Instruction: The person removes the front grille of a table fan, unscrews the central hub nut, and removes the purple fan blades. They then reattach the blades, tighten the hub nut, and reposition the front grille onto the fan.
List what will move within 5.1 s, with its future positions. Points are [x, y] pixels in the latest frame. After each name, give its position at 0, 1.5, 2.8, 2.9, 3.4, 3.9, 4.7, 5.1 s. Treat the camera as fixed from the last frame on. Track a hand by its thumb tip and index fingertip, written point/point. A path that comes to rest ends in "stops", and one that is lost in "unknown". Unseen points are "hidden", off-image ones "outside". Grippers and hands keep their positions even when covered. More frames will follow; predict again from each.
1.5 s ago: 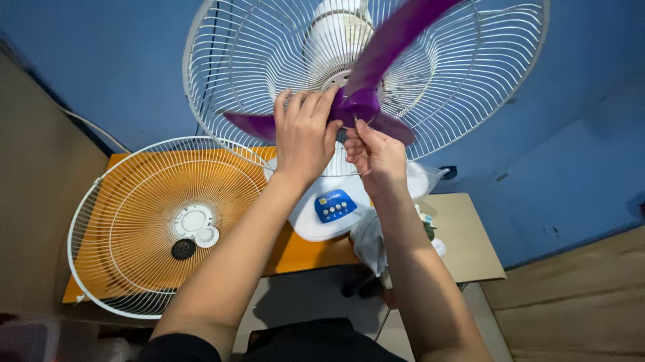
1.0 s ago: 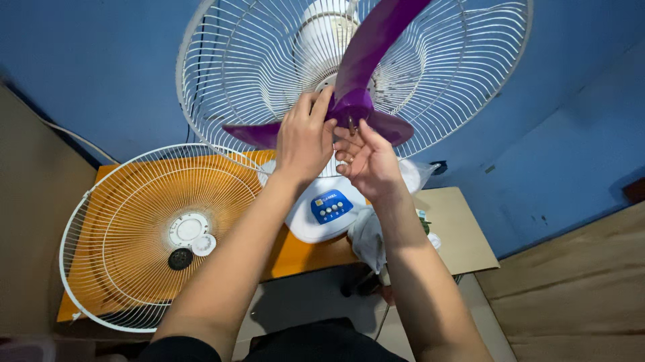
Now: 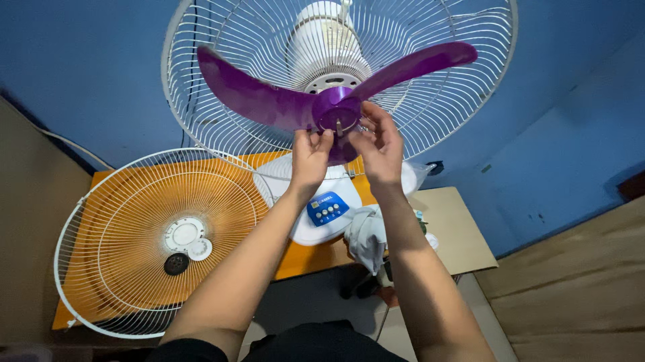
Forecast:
left hand: [330, 130]/[324, 127] [344, 138]/[323, 114] [327, 102]/[332, 62] [325, 97]/[333, 60] [331, 103]/[336, 67] [326, 101]/[335, 66] [317, 120]/[327, 77] [320, 117]/[325, 74]
right hand: [353, 135]/[365, 104] [340, 135]/[357, 102] [307, 105]/[372, 87] [304, 110]/[371, 92] [318, 111]/[350, 91] [316, 109]/[347, 96] [321, 108]/[342, 93] [366, 190]/[380, 183]

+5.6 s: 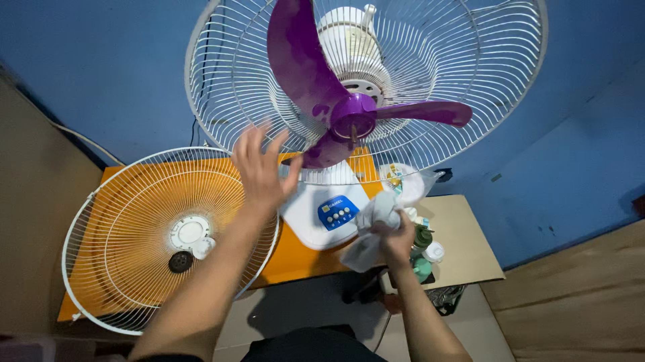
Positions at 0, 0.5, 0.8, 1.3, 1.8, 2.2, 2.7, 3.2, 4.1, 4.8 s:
white rear fan grille with motor head: [361, 76] [361, 76] [361, 76] [354, 77] [351, 73] [347, 71] [349, 70] [354, 66] [371, 64] [363, 66]
pale grey cloth: [373, 229] [321, 205] [329, 221] [373, 209] [392, 196] [417, 166] [472, 120] [490, 138] [405, 200] [375, 208]
left hand: [302, 154]/[285, 130] [314, 192]/[316, 179] [284, 161]/[227, 142] [221, 111]/[232, 110] [227, 129]/[238, 126] [249, 146]/[259, 140] [236, 134]/[236, 134] [226, 118]/[228, 118] outside [208, 75]/[214, 66]
right hand: [375, 223]/[384, 208] [358, 216]/[347, 192] [349, 208]/[348, 192] [397, 170]/[385, 170] [420, 159]/[418, 170] [450, 134]/[457, 143] [489, 88]/[498, 91] [475, 112]/[488, 113] [400, 166]/[385, 173] [382, 171]/[370, 178]

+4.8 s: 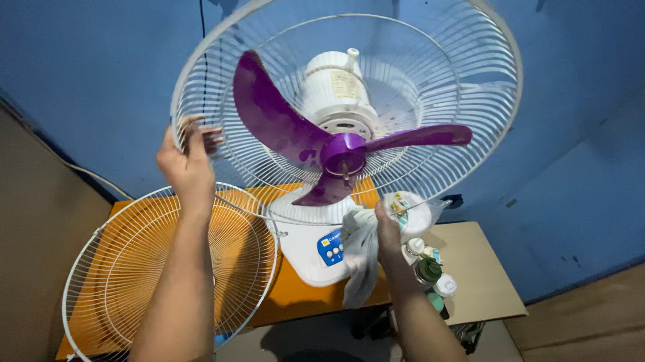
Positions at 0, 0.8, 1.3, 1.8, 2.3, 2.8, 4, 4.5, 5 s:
pale grey cloth: [360, 251] [335, 259] [331, 261] [339, 267] [344, 251] [339, 257] [329, 259] [365, 275] [369, 262]
left hand: [195, 125]/[201, 116] [196, 84]/[152, 24] [198, 170]/[193, 158] [173, 110]/[178, 101] [198, 35]/[194, 27] [237, 16]/[232, 18] [240, 19]/[225, 43] [207, 45]/[210, 35] [204, 49]/[194, 31]
right hand: [381, 203]/[370, 209] [348, 211]/[328, 220] [343, 214]/[316, 221] [348, 220]/[337, 222] [358, 206]/[341, 211] [353, 210]/[339, 216] [335, 212]/[320, 225] [347, 237]/[352, 240] [349, 207]/[352, 206]

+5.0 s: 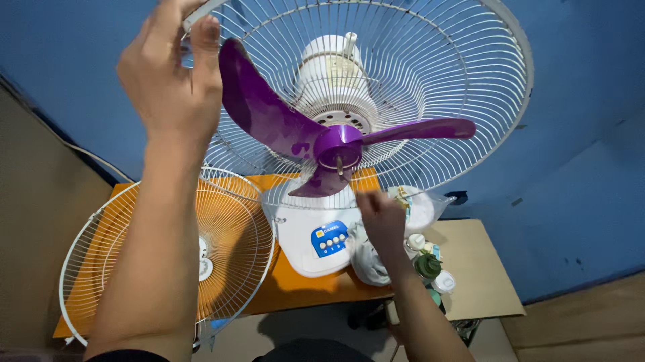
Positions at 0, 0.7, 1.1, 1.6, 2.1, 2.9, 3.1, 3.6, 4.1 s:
left hand: [211, 22]/[200, 3] [318, 160]/[316, 155] [321, 159]/[322, 156] [326, 168]/[323, 161] [329, 175]/[324, 172] [332, 167]/[325, 157] [331, 169]/[324, 160] [222, 149]/[170, 136] [211, 140]/[213, 141]
right hand: [356, 195]/[358, 194] [368, 154]/[358, 144] [358, 153]/[351, 146] [345, 162]/[358, 132] [346, 166]/[356, 138] [352, 169]/[362, 137] [363, 162]/[361, 145] [362, 164]/[367, 139] [354, 149]/[364, 138]

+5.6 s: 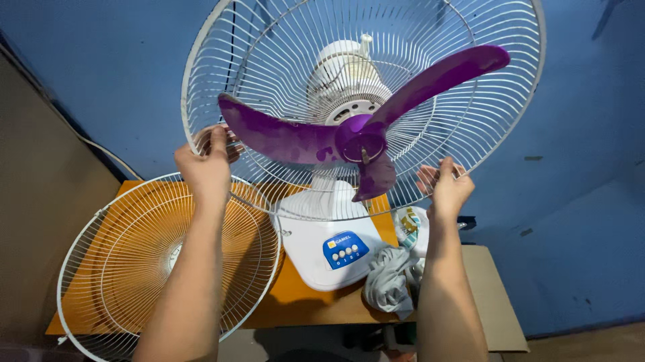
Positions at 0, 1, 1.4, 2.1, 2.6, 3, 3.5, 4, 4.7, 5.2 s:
purple fan blade: [361, 140] [361, 140] [361, 140] [360, 149] [359, 154] [357, 159] [354, 159] [356, 160] [368, 155] [368, 155]
white rear fan grille with motor head: [359, 101] [364, 109] [365, 112] [368, 109] [370, 112] [371, 116] [371, 115] [376, 118] [369, 108] [365, 101]
left hand: [220, 128]/[223, 128] [224, 121]/[229, 114] [241, 149]/[224, 150] [241, 145]/[237, 140] [238, 135]/[234, 134] [240, 147]/[236, 146] [241, 157]/[240, 153] [243, 145]/[242, 141] [245, 135]/[247, 133] [246, 128]/[245, 126]
right hand: [448, 157]/[441, 162] [434, 176]/[427, 181] [459, 162]/[455, 166] [373, 152]/[392, 129] [368, 157]/[376, 140] [371, 163]/[380, 147] [370, 165]/[377, 148] [391, 159]/[395, 145] [451, 146]/[466, 149] [451, 139]/[463, 145]

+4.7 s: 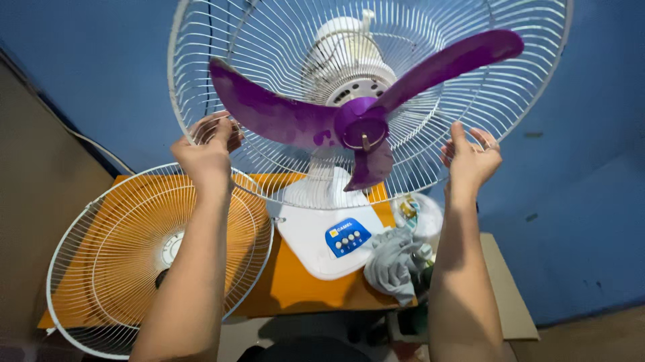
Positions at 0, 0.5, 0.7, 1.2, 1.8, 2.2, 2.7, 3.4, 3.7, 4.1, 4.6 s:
purple fan blade: [361, 124] [361, 124] [361, 124] [361, 124] [361, 124] [376, 144] stops
white rear fan grille with motor head: [365, 84] [360, 76] [368, 82] [369, 88] [370, 90] [375, 90] [377, 90] [381, 96] [380, 94] stops
left hand: [226, 117]/[228, 115] [227, 110]/[226, 107] [232, 120]/[232, 117] [239, 126]/[229, 125] [343, 170]/[367, 100] [352, 149]/[375, 82] [341, 107]/[385, 76] [345, 91]/[382, 80] [352, 95]/[381, 80] stops
right hand: [457, 125]/[472, 128] [456, 117]/[469, 123] [466, 117]/[476, 126] [458, 134]/[464, 143] [461, 135]/[464, 145] [461, 133]/[466, 144] [464, 131]/[489, 144] [377, 158]/[374, 162] [387, 153]/[405, 126] [383, 155]/[389, 125] [391, 164]/[388, 136]

